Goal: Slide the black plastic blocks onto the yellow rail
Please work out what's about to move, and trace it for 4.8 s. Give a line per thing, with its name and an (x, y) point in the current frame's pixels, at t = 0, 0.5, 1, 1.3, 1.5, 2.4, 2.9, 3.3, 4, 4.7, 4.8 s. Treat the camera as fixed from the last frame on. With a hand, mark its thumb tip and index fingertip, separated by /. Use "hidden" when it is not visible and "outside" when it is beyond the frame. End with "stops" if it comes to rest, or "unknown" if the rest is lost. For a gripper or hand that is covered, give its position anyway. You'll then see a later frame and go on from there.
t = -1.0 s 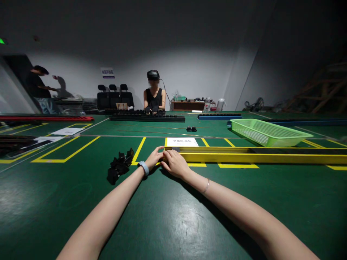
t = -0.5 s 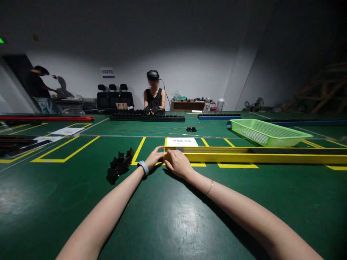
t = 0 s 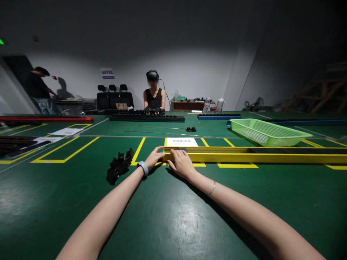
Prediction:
black plastic block: (183, 149) (185, 149) (186, 149) (187, 150) (187, 150) (190, 150) hidden hidden hidden hidden hidden
right hand: (168, 161)/(171, 151) (172, 159)/(175, 149) (172, 159)/(174, 150) (169, 158)/(174, 151) (170, 157)/(174, 151) (174, 157)/(178, 154) (176, 158)/(180, 155) (180, 158)/(183, 153) (185, 156)/(188, 151) (189, 154)/(192, 150) (190, 154)/(193, 150)

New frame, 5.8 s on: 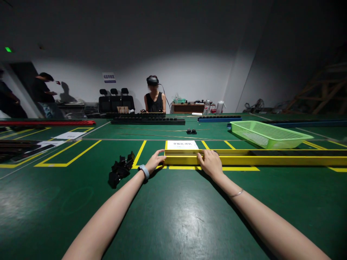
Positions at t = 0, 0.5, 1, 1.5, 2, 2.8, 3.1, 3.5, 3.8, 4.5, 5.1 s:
right hand: (199, 154)/(202, 153) (203, 157)/(205, 156) (203, 159)/(205, 156) (203, 159)/(207, 157) (204, 158)/(209, 154) (220, 153)/(222, 157) (223, 152)/(225, 157) (226, 152)/(228, 157) stops

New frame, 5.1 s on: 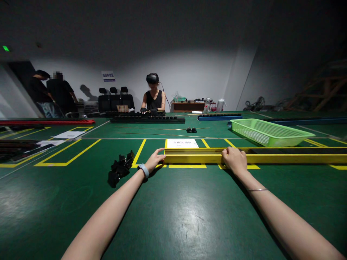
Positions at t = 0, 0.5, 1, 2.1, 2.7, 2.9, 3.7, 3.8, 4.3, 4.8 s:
left hand: (167, 155)/(165, 150) (167, 156)/(165, 150) (167, 156)/(165, 149) (166, 156)/(165, 150) (166, 156)/(165, 150) (166, 156)/(165, 150) (158, 151)/(158, 148) (153, 151)/(153, 147) (147, 157)/(143, 151) (149, 156)/(148, 150)
right hand: (226, 150)/(228, 154) (225, 150)/(228, 153) (230, 148)/(233, 148) (230, 149)/(234, 148) (230, 149)/(240, 148) (231, 149)/(241, 148) (229, 151)/(230, 153) (233, 150)/(235, 151) (233, 151)/(239, 152) (232, 151)/(240, 151)

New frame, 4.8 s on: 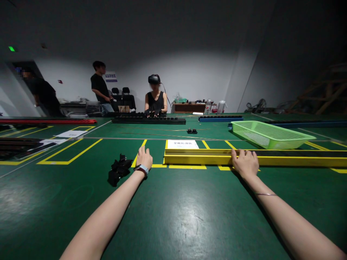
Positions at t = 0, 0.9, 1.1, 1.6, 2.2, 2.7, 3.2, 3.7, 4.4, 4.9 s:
black plastic block: (136, 156) (147, 152) (149, 152) (160, 152) (160, 152) (161, 152) (162, 152) stops
left hand: (150, 156)/(149, 150) (150, 154)/(148, 150) (153, 153)/(149, 150) (164, 154)/(159, 151) (163, 154)/(161, 150) (163, 155)/(161, 150) stops

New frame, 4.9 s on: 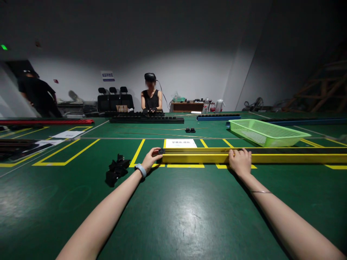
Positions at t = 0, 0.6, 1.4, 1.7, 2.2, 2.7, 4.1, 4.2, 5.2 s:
black plastic block: (161, 152) (163, 151) (166, 151) (166, 151) (166, 151) (177, 151) hidden hidden hidden
right hand: (230, 152)/(233, 153) (230, 152)/(233, 154) (231, 153)/(233, 154) (231, 152)/(233, 153) (231, 152)/(233, 153) (230, 151)/(232, 151) (175, 161)/(173, 153) (176, 160)/(174, 153) (186, 161)/(183, 153)

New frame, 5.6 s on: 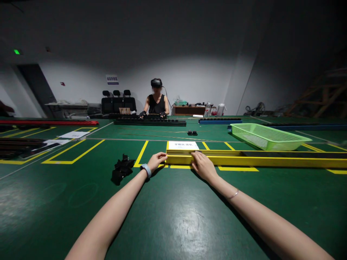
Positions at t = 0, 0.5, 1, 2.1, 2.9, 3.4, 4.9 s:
black plastic block: (197, 151) (202, 151) (205, 151) hidden hidden hidden hidden
right hand: (193, 162)/(191, 154) (200, 162)/(197, 155) (204, 162)/(201, 155) (203, 162)/(200, 156) (202, 162)/(201, 156) (202, 160)/(202, 156) (211, 156)/(210, 156)

